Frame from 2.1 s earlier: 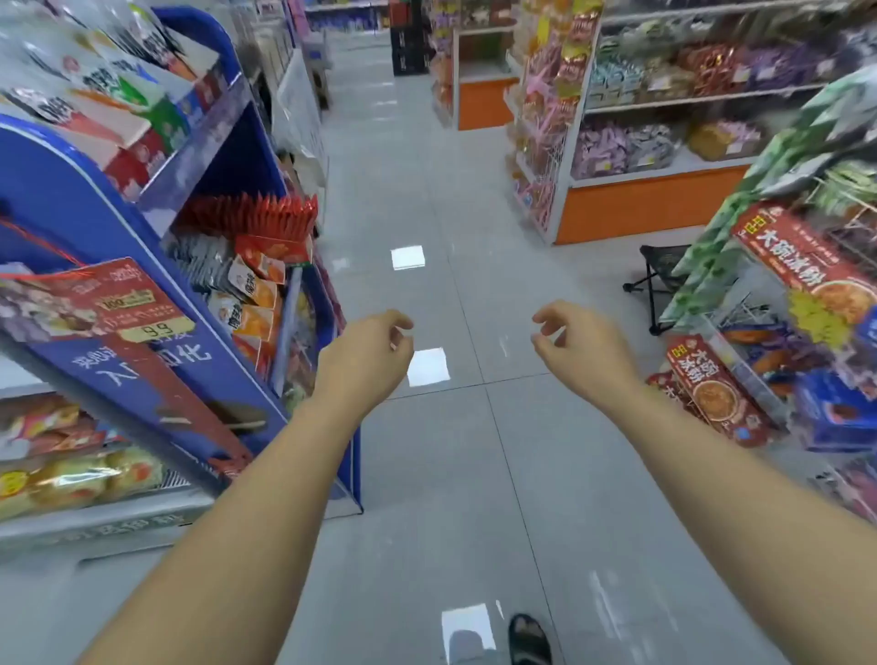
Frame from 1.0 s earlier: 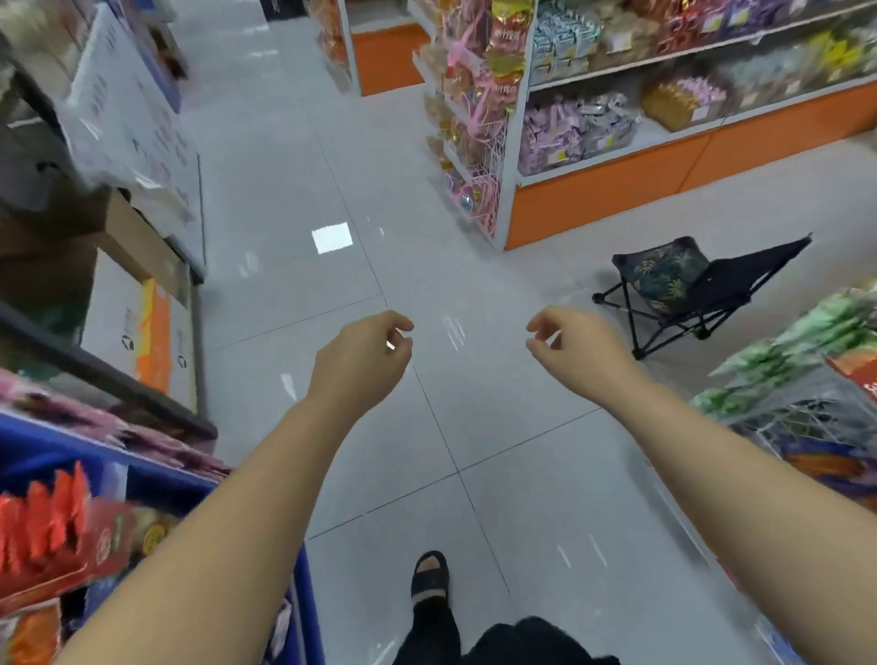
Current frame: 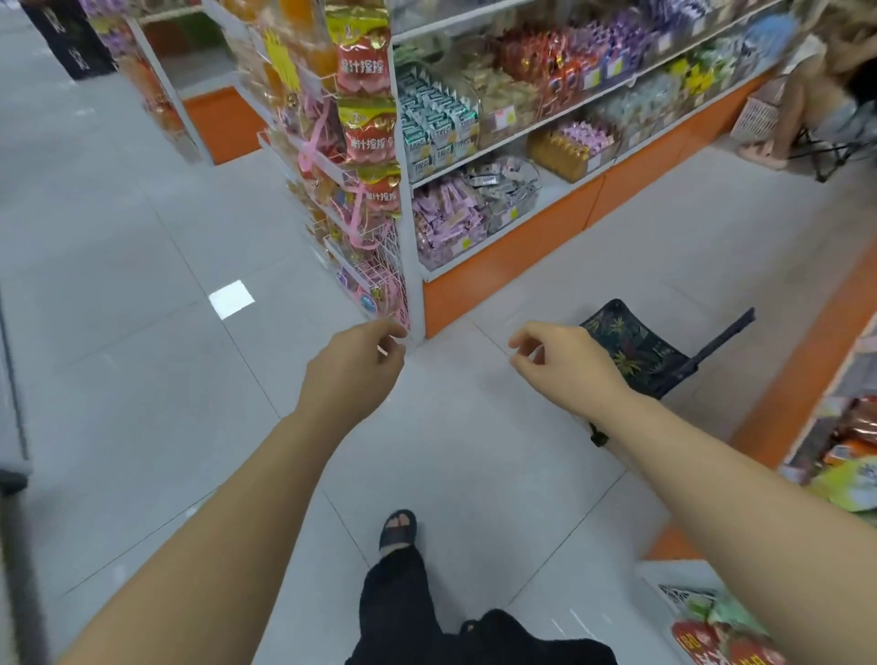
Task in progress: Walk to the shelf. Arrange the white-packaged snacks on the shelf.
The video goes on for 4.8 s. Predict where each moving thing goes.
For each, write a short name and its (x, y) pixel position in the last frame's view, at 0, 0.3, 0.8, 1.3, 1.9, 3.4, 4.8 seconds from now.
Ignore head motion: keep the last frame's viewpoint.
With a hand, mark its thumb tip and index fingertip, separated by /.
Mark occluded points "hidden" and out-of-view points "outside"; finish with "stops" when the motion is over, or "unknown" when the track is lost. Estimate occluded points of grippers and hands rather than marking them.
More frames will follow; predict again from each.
left hand: (395, 339)/(404, 329) (411, 247)/(417, 247) (491, 179)/(497, 180) (516, 122)/(520, 124) (530, 85)/(533, 88) (493, 212)/(489, 208) (490, 198)/(489, 183)
right hand: (513, 352)/(508, 343) (507, 262)/(506, 261) (560, 197)/(557, 198) (580, 120)/(577, 124) (566, 77)/(561, 81) (502, 203)/(497, 198) (509, 159)/(504, 149)

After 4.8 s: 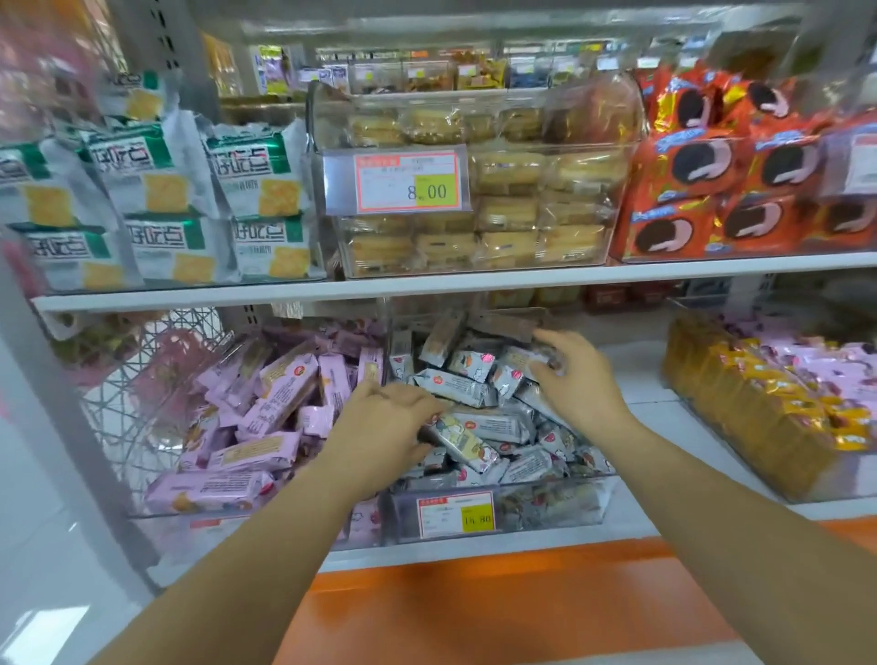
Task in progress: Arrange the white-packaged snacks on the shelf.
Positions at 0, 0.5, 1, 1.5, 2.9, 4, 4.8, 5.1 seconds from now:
white snack packet: (460, 441) (409, 354) (412, 345) (415, 337) stops
white snack packet: hidden hidden hidden hidden (579, 344) (553, 333) stops
white snack packet: hidden hidden hidden hidden (425, 466) (410, 467) (408, 469) (401, 464)
left hand: (432, 442)/(448, 399) (399, 378)/(377, 359) (438, 337)/(398, 352) (461, 427)/(470, 402) (418, 453)/(418, 459) (404, 458)/(415, 450) (404, 449)/(413, 451) (402, 436)/(413, 437)
right hand: (533, 359)/(532, 331) (528, 374)/(512, 358) (472, 379)/(463, 336) (507, 443)/(499, 416) (605, 352)/(611, 348) (481, 471)/(471, 458) (477, 445)/(464, 440) (479, 470)/(461, 466)

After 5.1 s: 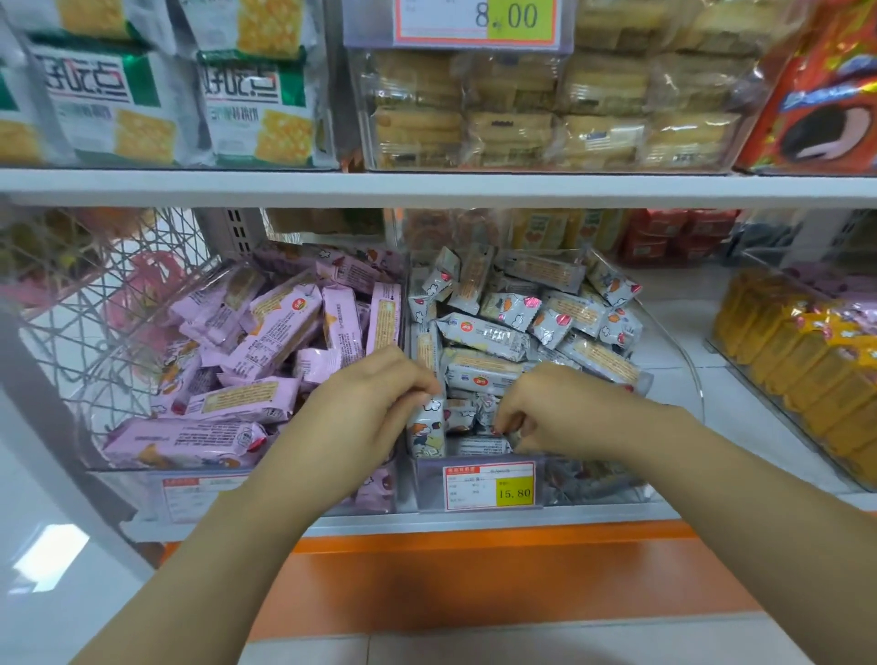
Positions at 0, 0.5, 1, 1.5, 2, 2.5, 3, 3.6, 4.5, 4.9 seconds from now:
white snack packet: (480, 446) (479, 447) (493, 427) (488, 427) (482, 426) (591, 362) (556, 274) (566, 291) stops
white snack packet: (428, 428) (428, 428) (430, 428) (429, 434) (434, 439) (460, 433) (456, 432) hidden hidden hidden
left hand: (431, 394)/(444, 395) (431, 395)/(442, 395) (431, 393)/(442, 395) (435, 407)/(434, 410) (445, 433)/(434, 427) (460, 416)/(461, 410) (471, 393)/(475, 386) (535, 414)/(545, 404) (536, 512)/(508, 443) (547, 465)/(531, 436)
right hand: (515, 437)/(491, 430) (520, 437)/(509, 440) (511, 395)/(515, 406) (481, 378)/(491, 392) (464, 401)/(461, 412) (650, 312)/(640, 312) (585, 265)/(583, 248) (602, 398)/(587, 372) (624, 466)/(598, 407) (621, 456)/(599, 405)

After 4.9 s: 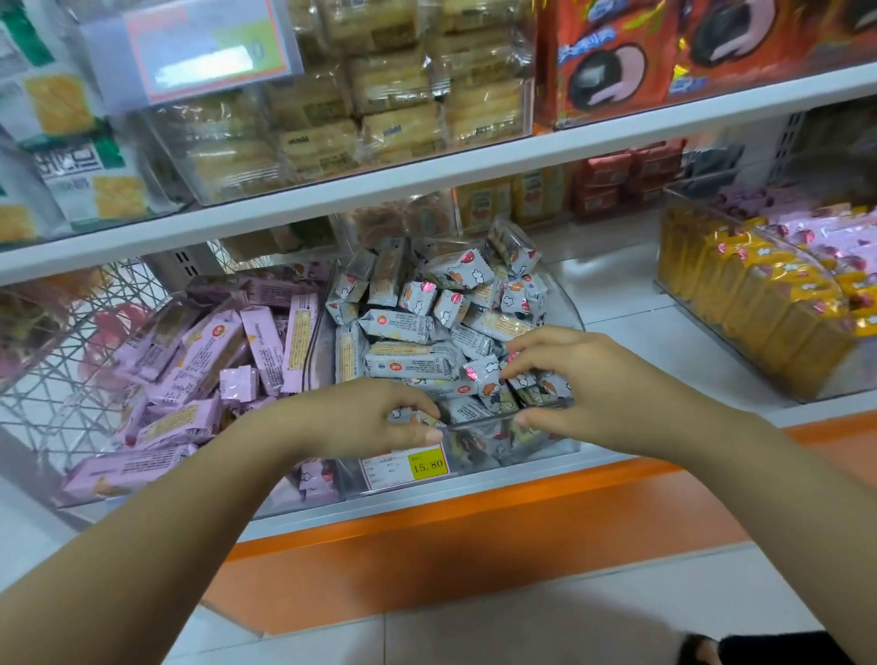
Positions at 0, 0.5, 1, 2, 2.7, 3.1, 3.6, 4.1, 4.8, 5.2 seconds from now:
white snack packet: (411, 417) (386, 419) (373, 426) (384, 424) (384, 423) (382, 423) (380, 427) hidden hidden hidden
white snack packet: (488, 380) (488, 380) hidden hidden (491, 384) (462, 357) (409, 422) stops
white snack packet: hidden hidden hidden hidden hidden hidden (544, 382) (503, 375) (512, 307) (454, 383)
left hand: (447, 434)/(449, 411) (381, 389)/(395, 394) (360, 420)/(363, 406) (376, 417)/(376, 403) (373, 417)/(369, 407) (369, 415)/(366, 403) (384, 405)/(385, 379) (406, 412)/(394, 417) stops
right hand: (506, 415)/(488, 372) (490, 391)/(475, 365) (379, 419)/(382, 413) (426, 368)/(411, 358) (467, 380)/(465, 363) (461, 315)/(457, 315) (397, 405)/(396, 408) (500, 369)/(494, 351) (496, 312)/(490, 268) (453, 378)/(435, 337)

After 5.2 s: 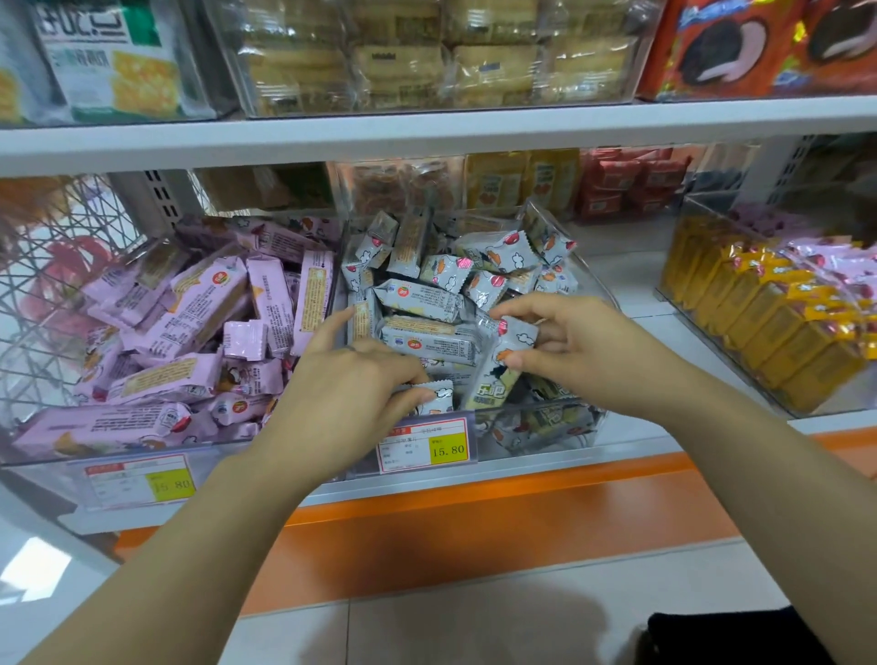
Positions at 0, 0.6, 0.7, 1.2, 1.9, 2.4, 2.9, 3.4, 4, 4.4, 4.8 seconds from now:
white snack packet: (499, 363) (475, 393) (473, 395) (480, 392) (544, 399) (621, 407) stops
white snack packet: hidden hidden hidden (578, 380) (645, 334) (470, 279) (427, 277) (496, 307) stops
white snack packet: hidden hidden hidden hidden hidden hidden hidden hidden (580, 354) (618, 321) (670, 381)
left hand: (433, 386)/(412, 393) (431, 386)/(409, 398) (432, 385)/(412, 398) (473, 387)/(481, 365) (557, 357)/(569, 310) (435, 325)/(412, 265) (397, 303)/(381, 300) (636, 405)/(606, 360) (617, 373)/(607, 350) (653, 333)/(620, 302) (581, 432)/(567, 377)
right hand: (493, 358)/(474, 313) (466, 399)/(463, 376) (462, 387)/(454, 385) (583, 341)/(570, 328) (656, 306)/(658, 310) (632, 303)/(636, 295) (627, 317)/(630, 315) (655, 314)/(661, 311) (641, 330)/(651, 321) (603, 356)/(620, 309) (652, 355)/(651, 340)

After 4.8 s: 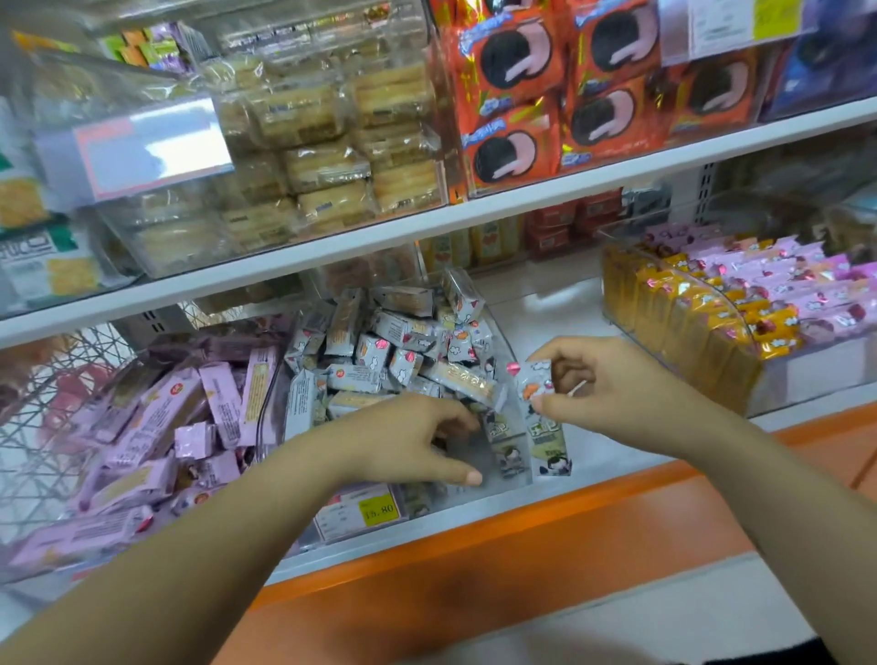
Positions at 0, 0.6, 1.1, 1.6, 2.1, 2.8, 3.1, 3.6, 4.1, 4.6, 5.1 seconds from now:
white snack packet: (543, 418) (540, 433) (528, 424) (519, 417) (508, 417) (509, 417) (519, 400) (550, 372) (547, 372) (532, 357) (535, 343)
white snack packet: hidden hidden (435, 438) (424, 435) (427, 459) (431, 463) (434, 470) stops
white snack packet: hidden hidden hidden (472, 435) (472, 435) (472, 435) (472, 435) (472, 435) (482, 437) (441, 375) (443, 390)
left hand: (485, 475)/(484, 423) (475, 508)/(441, 464) (444, 452)/(457, 441) (426, 383)/(417, 390) (429, 410)/(420, 411) (437, 427)/(438, 422) (435, 428)/(440, 426) (480, 400)/(478, 386) (486, 425)/(496, 390) (428, 376)/(414, 376) (436, 385)/(445, 365)
right hand: (524, 398)/(522, 384) (519, 417)/(517, 399) (513, 406)/(505, 392) (508, 394)/(502, 379) (499, 393)/(494, 373) (497, 392)/(492, 365) (509, 373)/(515, 364) (540, 341)/(561, 345) (537, 343)/(552, 347) (536, 327)/(526, 309) (540, 323)/(531, 301)

